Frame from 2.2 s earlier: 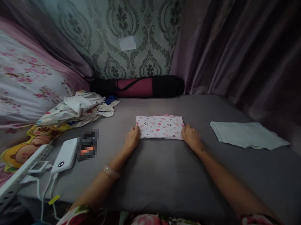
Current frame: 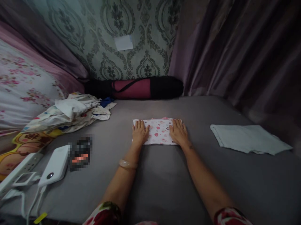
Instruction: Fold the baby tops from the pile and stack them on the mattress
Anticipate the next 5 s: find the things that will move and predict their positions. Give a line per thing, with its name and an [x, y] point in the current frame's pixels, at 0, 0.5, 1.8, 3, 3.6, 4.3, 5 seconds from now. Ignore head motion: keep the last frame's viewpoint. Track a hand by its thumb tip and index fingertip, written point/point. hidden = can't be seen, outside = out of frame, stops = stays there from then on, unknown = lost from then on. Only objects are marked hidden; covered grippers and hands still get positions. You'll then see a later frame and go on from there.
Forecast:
left hand: [149, 126]/[143, 121] [149, 127]/[143, 122] [155, 128]/[150, 121] [137, 120]/[140, 118] [130, 118]/[134, 118] [148, 126]/[146, 121] [148, 126]/[144, 121]
right hand: [171, 126]/[174, 120] [171, 127]/[174, 121] [161, 127]/[163, 119] [147, 128]/[150, 121] [137, 130]/[138, 121] [151, 128]/[153, 120] [165, 126]/[168, 119]

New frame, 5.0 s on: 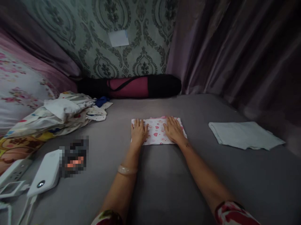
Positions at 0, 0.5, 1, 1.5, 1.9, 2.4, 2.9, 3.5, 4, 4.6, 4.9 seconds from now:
pink patterned baby top: [158, 131] [158, 131] [158, 131] [158, 131] [158, 131] [158, 131] [160, 130] [163, 130] [159, 114] [158, 127] [156, 128]
left hand: [147, 125]/[142, 120] [144, 125]/[140, 120] [155, 128]/[150, 121] [151, 126]/[144, 120] [149, 126]/[145, 121] [141, 122]/[143, 121] [142, 123]/[143, 121] [138, 121]/[140, 121] [136, 112]/[140, 110] [133, 136]/[141, 134] [145, 125]/[149, 121]
right hand: [164, 124]/[167, 117] [172, 123]/[173, 117] [159, 127]/[160, 119] [165, 125]/[167, 117] [168, 123]/[169, 119] [175, 120]/[173, 118] [174, 120]/[173, 117] [184, 120]/[182, 118] [183, 115]/[177, 112] [182, 135]/[177, 133] [169, 117]/[166, 114]

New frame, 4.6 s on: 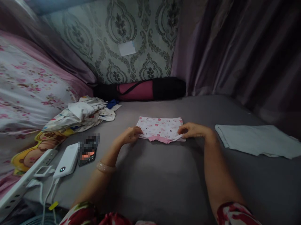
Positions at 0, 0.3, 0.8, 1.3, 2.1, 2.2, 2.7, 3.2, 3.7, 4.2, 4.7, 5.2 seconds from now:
left hand: [136, 135]/[143, 135] [148, 126]/[152, 122] [159, 125]/[159, 120] [157, 123]/[157, 118] [159, 127]/[157, 122] [157, 125]/[155, 120] [156, 123]/[156, 118] [156, 123]/[154, 118] [151, 122]/[146, 118] [145, 122]/[142, 119] [141, 119]/[143, 119] [137, 118]/[140, 120]
right hand: [183, 136]/[178, 135] [171, 119]/[169, 116] [160, 126]/[160, 120] [159, 125]/[159, 118] [162, 128]/[163, 121] [160, 127]/[161, 120] [160, 126]/[160, 120] [165, 125]/[166, 119] [170, 124]/[173, 118] [176, 124]/[179, 119] [170, 126]/[172, 121] [155, 127]/[158, 122]

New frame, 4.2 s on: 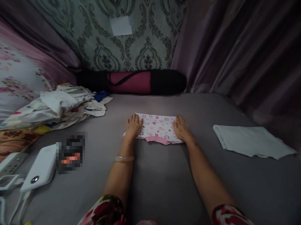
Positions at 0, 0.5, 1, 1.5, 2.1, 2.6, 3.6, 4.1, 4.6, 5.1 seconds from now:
left hand: [142, 120]/[137, 115] [137, 115]/[138, 116] [132, 115]/[136, 117] [130, 114]/[135, 117] [132, 113]/[136, 115] [147, 120]/[147, 116] [146, 120]/[142, 116] [141, 117]/[138, 112] [156, 124]/[151, 118] [145, 123]/[143, 118]
right hand: [175, 123]/[177, 117] [169, 125]/[171, 119] [153, 126]/[155, 119] [141, 126]/[144, 119] [130, 125]/[133, 115] [151, 123]/[153, 116] [170, 123]/[172, 118] [176, 119]/[177, 114] [159, 127]/[161, 120] [175, 122]/[173, 117]

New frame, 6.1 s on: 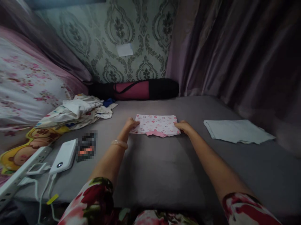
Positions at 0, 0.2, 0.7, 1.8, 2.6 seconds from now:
pink patterned baby top: [156, 125] [156, 125] [159, 125] [241, 128] [233, 129]
right hand: [174, 124]/[176, 128] [173, 124]/[174, 126] [177, 124]/[178, 120] [274, 116]/[267, 117] [261, 130]/[261, 128]

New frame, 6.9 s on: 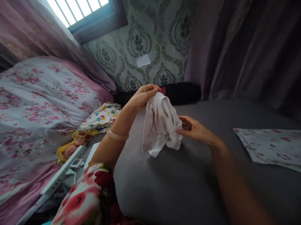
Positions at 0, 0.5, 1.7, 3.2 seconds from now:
white long-sleeved baby top: [161, 122] [160, 125] [174, 126] [173, 107]
left hand: [161, 88]/[160, 91] [150, 96]/[150, 98] [151, 95]/[148, 97] [152, 83]/[151, 83]
right hand: [177, 130]/[175, 119] [177, 124]/[177, 123] [200, 96]/[202, 99] [201, 79]/[203, 83]

